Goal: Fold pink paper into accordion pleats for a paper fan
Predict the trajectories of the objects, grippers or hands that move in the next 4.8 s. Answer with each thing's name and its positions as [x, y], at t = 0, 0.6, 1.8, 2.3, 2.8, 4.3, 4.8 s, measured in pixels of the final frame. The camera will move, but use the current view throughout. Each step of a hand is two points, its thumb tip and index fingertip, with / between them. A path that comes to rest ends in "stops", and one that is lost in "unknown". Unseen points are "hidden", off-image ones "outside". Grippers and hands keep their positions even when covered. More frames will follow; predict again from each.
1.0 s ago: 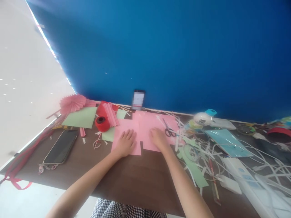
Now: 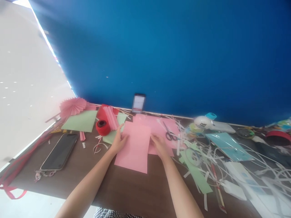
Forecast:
left hand: [127, 135]/[123, 124] [126, 135]/[126, 127] stops
right hand: [151, 135]/[149, 134] [150, 136]/[148, 136] [151, 137]/[149, 136] [151, 136]/[149, 137] [151, 137]/[150, 137] [151, 136]/[149, 136] [157, 136]/[155, 135]

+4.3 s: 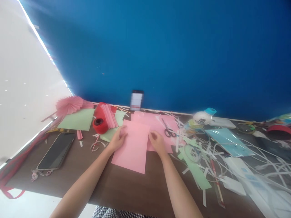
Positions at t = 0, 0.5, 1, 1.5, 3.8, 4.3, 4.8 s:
pink paper sheet: [132, 145] [132, 144] [133, 143] [135, 143] [150, 144] stops
light green paper strip: [198, 174] [198, 174] [198, 174] [198, 174] [186, 135] [181, 150] [190, 161]
left hand: [126, 133]/[126, 127] [125, 132]/[125, 126] [125, 133]/[125, 125] [126, 133]/[128, 129] [185, 138]/[183, 133] [178, 150]/[179, 143] [172, 156]/[187, 160]
right hand: [149, 133]/[148, 133] [155, 133]/[153, 131] [180, 124]/[177, 118] [149, 142]/[149, 142] unknown

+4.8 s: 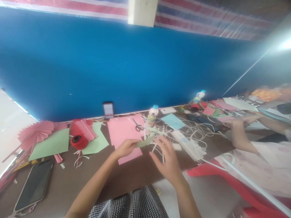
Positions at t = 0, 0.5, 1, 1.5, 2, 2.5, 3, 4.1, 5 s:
light green paper strip: [145, 142] [138, 147] [125, 145] [123, 145] [124, 145] [124, 145] [121, 147] [122, 149] [122, 150]
left hand: [136, 143]/[144, 142] [130, 147]/[138, 142] [116, 148]/[119, 145] [113, 148]/[115, 148] [114, 148]/[115, 148] [114, 147]/[113, 148] [113, 146]/[112, 142] [114, 147]/[115, 145] [119, 146]/[121, 146]
right hand: [153, 151]/[155, 138] [145, 149]/[142, 144] [136, 149]/[133, 147] [131, 148]/[129, 147] [132, 146]/[133, 146] [132, 145]/[135, 141] [131, 146]/[132, 142] [131, 147]/[131, 148] [123, 148]/[123, 147]

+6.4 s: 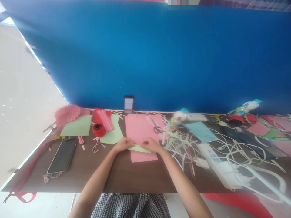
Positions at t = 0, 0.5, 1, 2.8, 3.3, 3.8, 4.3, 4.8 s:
light green paper strip: [139, 149] [139, 146] [139, 145] [135, 143] stops
left hand: [135, 145]/[136, 144] [132, 141]/[133, 137] [131, 139]/[133, 136] [131, 139]/[132, 137] [133, 142]/[133, 143] [132, 142]/[131, 145] stops
right hand: [140, 145]/[142, 148] [145, 144]/[146, 146] [147, 144]/[146, 145] [138, 145]/[135, 143] [142, 146]/[137, 144] [144, 144]/[140, 142] [144, 141]/[143, 139] [142, 141]/[141, 138]

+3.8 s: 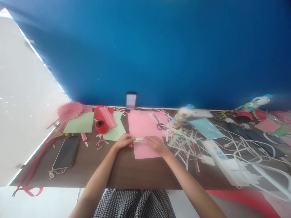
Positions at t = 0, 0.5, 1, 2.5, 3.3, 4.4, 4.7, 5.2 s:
light green paper strip: [139, 140] [140, 140] [140, 140] [134, 148] [136, 146] [137, 133] [138, 135] [138, 136]
left hand: [136, 139]/[134, 142] [136, 141]/[136, 143] [136, 140]/[136, 143] [140, 144]/[137, 148] [140, 144]/[138, 147] [134, 134]/[135, 135] stops
right hand: [147, 141]/[143, 139] [147, 138]/[146, 136] [145, 138]/[145, 135] [142, 137]/[142, 139] [146, 132]/[143, 135] [142, 135]/[141, 134] [140, 136]/[140, 134] [146, 134]/[145, 135]

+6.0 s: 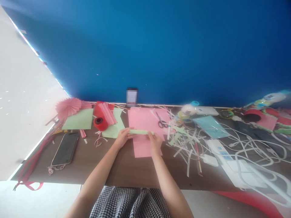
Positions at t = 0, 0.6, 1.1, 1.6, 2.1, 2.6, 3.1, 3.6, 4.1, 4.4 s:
light green paper strip: [140, 132] [140, 132] [139, 137] [140, 141] [144, 142] [143, 140] [144, 142] [145, 139] stops
left hand: [130, 129]/[134, 128] [131, 129]/[132, 125] [134, 134]/[134, 127] [138, 139]/[139, 141] [136, 137]/[138, 139] [138, 141]/[141, 140] [135, 141]/[138, 142] [135, 134]/[137, 131] [138, 138]/[136, 130] [139, 140]/[137, 132]
right hand: [149, 132]/[148, 133] [152, 131]/[148, 133] [142, 138]/[137, 137] [142, 140]/[141, 143] [157, 141]/[155, 144] [146, 141]/[144, 142] [151, 141]/[149, 143] [156, 142]/[151, 141] [148, 137]/[152, 132] [148, 138]/[152, 132]

